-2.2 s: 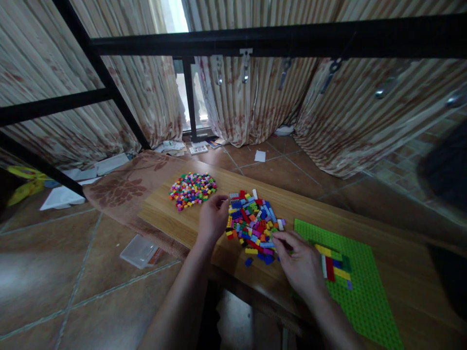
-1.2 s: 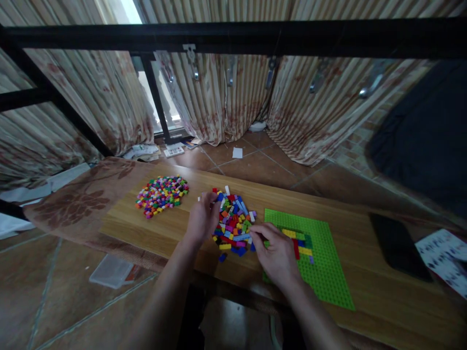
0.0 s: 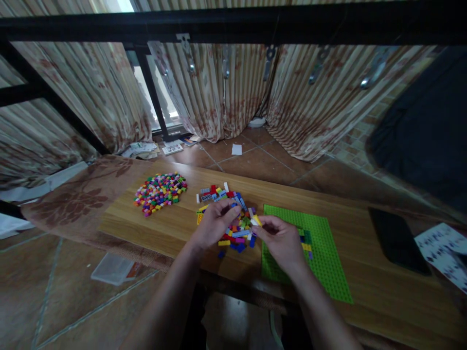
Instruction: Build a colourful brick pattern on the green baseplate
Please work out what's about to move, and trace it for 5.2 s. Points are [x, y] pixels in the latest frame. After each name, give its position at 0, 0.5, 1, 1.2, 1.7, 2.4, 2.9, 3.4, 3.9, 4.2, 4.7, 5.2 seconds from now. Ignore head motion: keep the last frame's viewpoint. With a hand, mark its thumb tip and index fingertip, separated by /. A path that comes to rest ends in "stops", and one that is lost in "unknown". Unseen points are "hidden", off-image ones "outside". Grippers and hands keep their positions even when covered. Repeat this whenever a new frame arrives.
blue brick: hidden hidden [254, 221] [259, 224] [271, 236] [315, 251] [309, 249] stops
left hand: [245, 208]/[242, 214] [236, 204]/[234, 196] [257, 222]/[262, 206] [260, 222]/[264, 210] [279, 233]/[281, 221] [288, 235]/[290, 230] [288, 235]/[289, 232] [286, 236]/[288, 232] [286, 237]/[288, 234] [285, 237]/[287, 234] [285, 237]/[287, 232] [285, 237]/[287, 229]
right hand: [253, 227]/[253, 223] [256, 224]/[249, 216] [253, 230]/[253, 212] [256, 233]/[257, 217] [268, 241]/[267, 228] [312, 258]/[310, 245] [311, 254]/[314, 241] [309, 251]/[311, 244] stops

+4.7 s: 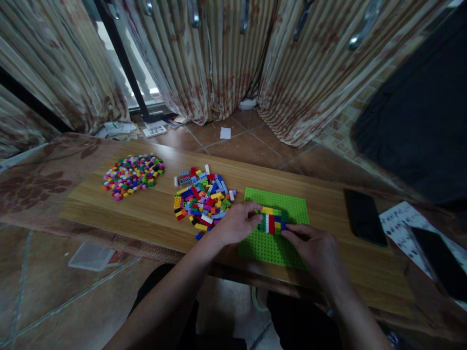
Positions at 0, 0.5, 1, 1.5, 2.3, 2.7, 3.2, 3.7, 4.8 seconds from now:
left hand: [261, 218]/[265, 214] [262, 218]/[265, 211] [257, 214]/[263, 206] [257, 216]/[264, 206] [177, 174]/[178, 172] [161, 176]/[162, 171] [159, 177]/[160, 171] [158, 177]/[159, 173] [205, 201]/[215, 193]
right hand: [282, 230]/[283, 228] [285, 230]/[285, 226] [298, 216]/[291, 212] [296, 217]/[290, 213] [235, 215]/[230, 210] [224, 217]/[221, 216] [215, 209]/[216, 205] [186, 213]/[187, 206] [211, 197]/[211, 193]

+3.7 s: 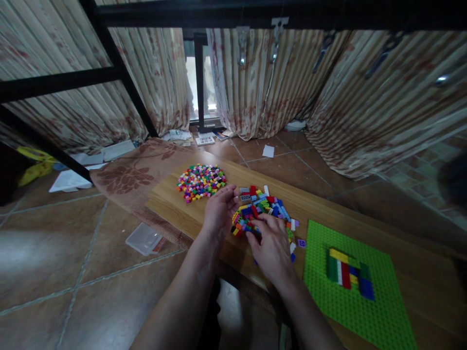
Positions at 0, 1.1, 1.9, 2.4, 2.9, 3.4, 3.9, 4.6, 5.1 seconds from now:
orange brick: hidden [279, 216] [274, 205] [284, 218] [280, 222] [283, 219] [279, 221] [284, 217] [280, 218]
left hand: [235, 190]/[235, 187] [281, 226]/[294, 221] [280, 217]/[280, 205] [280, 225]/[287, 211] [287, 219]/[280, 226] [280, 212]/[278, 220] [274, 216]/[275, 230] [270, 208]/[276, 218] [276, 217]/[278, 223]
right hand: [250, 230]/[250, 222] [287, 224]/[283, 218] [281, 226]/[278, 224] [280, 228]/[280, 214] [278, 229]/[276, 217] [280, 228]/[280, 217] [279, 229]/[275, 216] [282, 225]/[281, 212] [276, 228]/[279, 211]

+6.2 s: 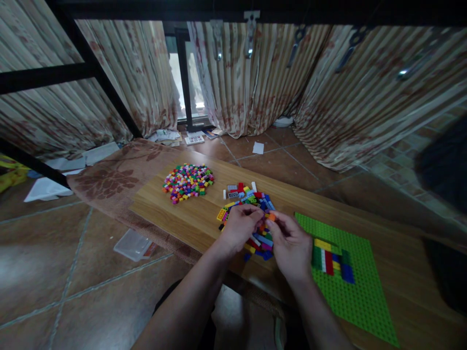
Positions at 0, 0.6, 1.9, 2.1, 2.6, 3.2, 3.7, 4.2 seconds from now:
orange brick: [271, 217] [281, 213] [284, 217] [282, 217] [260, 226] [260, 232] stops
left hand: [265, 212]/[265, 217] [255, 205]/[259, 204] [225, 220]/[224, 217] [228, 219]/[226, 216] [224, 209]/[227, 211] [180, 195]/[185, 188] [198, 198]/[203, 193] [201, 196]/[203, 191]
right hand: [270, 221]/[268, 214] [278, 218]/[278, 210] [284, 219]/[287, 211] [282, 219]/[283, 212] [266, 224]/[265, 218] [267, 225]/[267, 221] [267, 224]/[266, 221] [272, 223]/[268, 219]

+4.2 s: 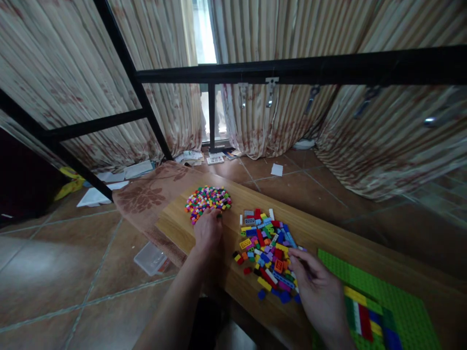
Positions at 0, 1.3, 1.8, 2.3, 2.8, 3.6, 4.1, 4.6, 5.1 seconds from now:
small yellow brick: hidden hidden [265, 260] [282, 251] [285, 251] [295, 254] [317, 261] [342, 285] [354, 292]
left hand: [219, 218]/[222, 213] [239, 231]/[241, 229] [242, 228]/[246, 229] [292, 261]/[285, 256] [287, 268]/[288, 254] [277, 250]/[282, 247] [292, 256]/[293, 250] [327, 282]/[330, 273] [339, 294]/[355, 267]
right hand: [292, 258]/[287, 252] [261, 270]/[258, 266] [270, 262]/[267, 259] [287, 260]/[286, 251] [290, 255]/[286, 255] [300, 256]/[297, 252] [319, 265]/[314, 259] [344, 293]/[342, 266] [359, 304]/[352, 272]

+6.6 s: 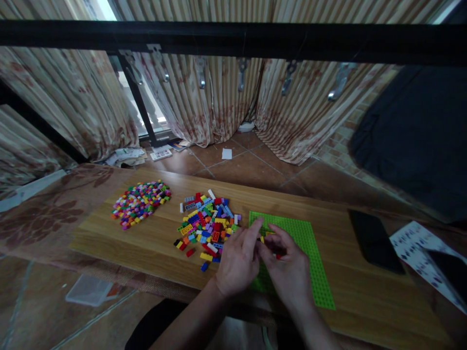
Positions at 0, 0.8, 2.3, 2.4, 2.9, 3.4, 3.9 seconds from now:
small yellow brick: [262, 239] [295, 241] hidden hidden hidden hidden hidden
left hand: [254, 247]/[262, 220] [261, 248]/[265, 230] [278, 260]/[281, 243] [279, 261]/[281, 244] [283, 266]/[283, 245] stops
right hand: [261, 241]/[267, 226] [296, 244]/[299, 228] [298, 242]/[297, 234] [298, 242]/[296, 236] [291, 245]/[292, 238] [290, 248]/[291, 235] [293, 249]/[292, 233]

